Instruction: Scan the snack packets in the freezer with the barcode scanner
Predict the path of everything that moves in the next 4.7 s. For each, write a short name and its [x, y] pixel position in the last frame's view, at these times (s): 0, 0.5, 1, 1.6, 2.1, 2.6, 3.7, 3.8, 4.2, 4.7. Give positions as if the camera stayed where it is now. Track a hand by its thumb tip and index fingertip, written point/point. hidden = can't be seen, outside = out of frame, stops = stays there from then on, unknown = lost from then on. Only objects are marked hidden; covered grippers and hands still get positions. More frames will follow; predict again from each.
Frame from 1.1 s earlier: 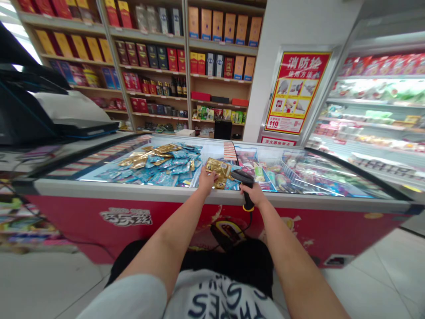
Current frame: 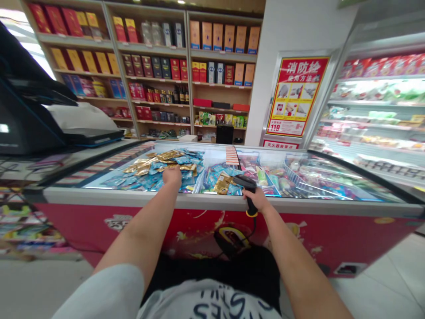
gold snack packet: [222, 183] [223, 181] [224, 176] [225, 176] [224, 178] [221, 174] [173, 157] [168, 156] stops
left hand: [180, 164]/[180, 167] [224, 187]/[218, 182] [218, 181]/[218, 176] stops

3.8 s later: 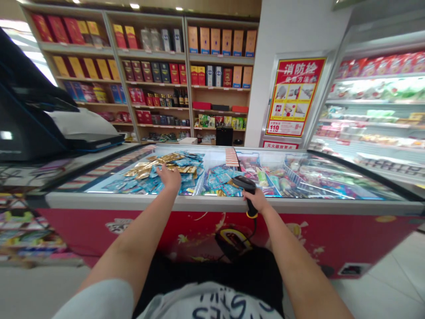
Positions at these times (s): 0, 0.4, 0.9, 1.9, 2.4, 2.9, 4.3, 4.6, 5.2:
blue snack packet: [220, 180] [222, 179] [224, 177] [223, 178] [223, 178] [208, 172] hidden hidden hidden
blue snack packet: hidden hidden hidden hidden hidden hidden [215, 183] [217, 177] [218, 175]

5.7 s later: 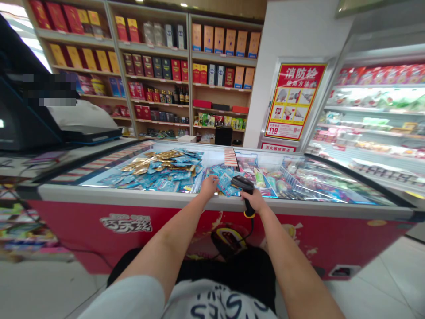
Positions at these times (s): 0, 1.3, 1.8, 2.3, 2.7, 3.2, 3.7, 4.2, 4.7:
black and yellow barcode scanner: [246, 189] [247, 189] [246, 189] [246, 188] [240, 185] [235, 185] [236, 184] [238, 188] [241, 187]
blue snack packet: [224, 181] [221, 175] [220, 176] [220, 175] [215, 171] [214, 171] [214, 171] [191, 158] [184, 155]
left hand: [218, 180]/[219, 179] [213, 178]/[214, 175] [213, 178]/[214, 175] [214, 179]/[215, 175] [208, 177]/[209, 173] [207, 176]/[208, 173] [207, 176]/[207, 173] [187, 162]/[185, 158] [182, 157]/[181, 153]
right hand: [240, 192]/[242, 199] [241, 194]/[242, 198] [241, 193]/[242, 199] [241, 192]/[242, 199] [235, 187]/[236, 194] [229, 186]/[230, 194] [230, 186]/[230, 193] [233, 191]/[234, 198] [235, 189]/[236, 196]

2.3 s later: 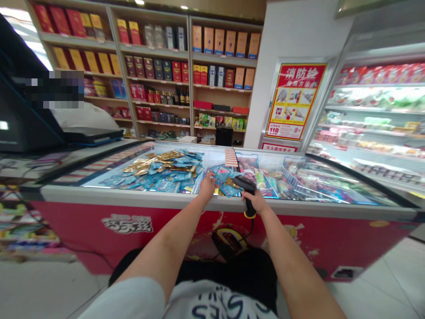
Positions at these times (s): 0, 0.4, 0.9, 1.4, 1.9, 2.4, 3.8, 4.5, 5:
black and yellow barcode scanner: [247, 189] [241, 185] [235, 186] [236, 185] [239, 189] [242, 188] [239, 191] stops
blue snack packet: [221, 175] [216, 172] [214, 172] [215, 172] [192, 159] [184, 156] [188, 157] [188, 157] hidden
blue snack packet: hidden hidden hidden hidden hidden hidden hidden [207, 170] [187, 155]
left hand: [214, 179]/[215, 176] [209, 177]/[210, 174] [208, 177]/[209, 174] [208, 177]/[208, 173] [188, 163]/[186, 159] [183, 158]/[182, 154] unknown
right hand: [242, 193]/[243, 199] [236, 187]/[236, 195] [230, 187]/[231, 195] [230, 186]/[230, 193] [234, 192]/[235, 199] [236, 189]/[236, 197] [233, 194]/[235, 201] stops

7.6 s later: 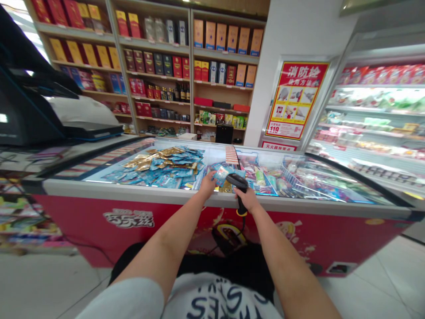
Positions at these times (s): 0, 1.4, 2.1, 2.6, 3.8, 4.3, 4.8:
blue snack packet: [220, 175] [220, 174] [212, 173] [212, 174] [178, 152] hidden hidden
left hand: [216, 180]/[217, 172] [215, 176]/[214, 170] [206, 169]/[208, 167] [206, 170]/[208, 167] [176, 157]/[171, 153] [199, 159]/[197, 155] [221, 187]/[214, 184]
right hand: [234, 189]/[236, 197] [235, 187]/[236, 197] [234, 195]/[237, 202] [239, 198]/[240, 201] [241, 183]/[240, 189] [241, 184]/[240, 192] [240, 187]/[240, 195]

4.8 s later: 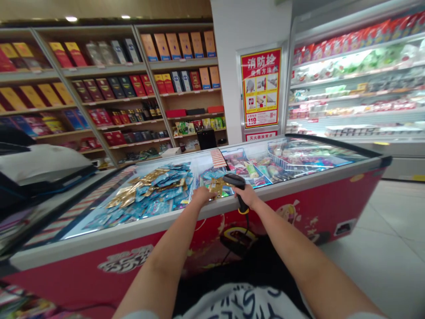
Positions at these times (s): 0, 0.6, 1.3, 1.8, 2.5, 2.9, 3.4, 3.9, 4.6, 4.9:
black and yellow barcode scanner: [237, 186] [227, 189] [228, 193] [229, 193] [229, 193] [229, 194] [235, 188] [252, 183] [237, 185] [238, 186]
gold snack packet: [214, 189] [205, 184] [206, 185] [191, 176] [134, 189] [138, 187] stops
blue snack packet: hidden [225, 175] [225, 175] [225, 175] [225, 175] [225, 175] [226, 177] [227, 179] [225, 187] [219, 184]
left hand: [216, 194]/[208, 194] [198, 189]/[197, 186] [199, 190]/[198, 187] [185, 181]/[183, 177] [141, 194]/[142, 194] [180, 178]/[181, 172] [212, 188]/[212, 186] [239, 191]/[234, 179] [222, 192]/[226, 182] [219, 184]/[216, 182]
right hand: [232, 189]/[235, 197] [223, 195]/[227, 201] [225, 198]/[229, 205] [226, 198]/[230, 205] [226, 199]/[230, 206] [226, 199]/[229, 205] [230, 189]/[232, 197] [246, 183]/[248, 192] [233, 186]/[234, 194] [232, 188]/[235, 196]

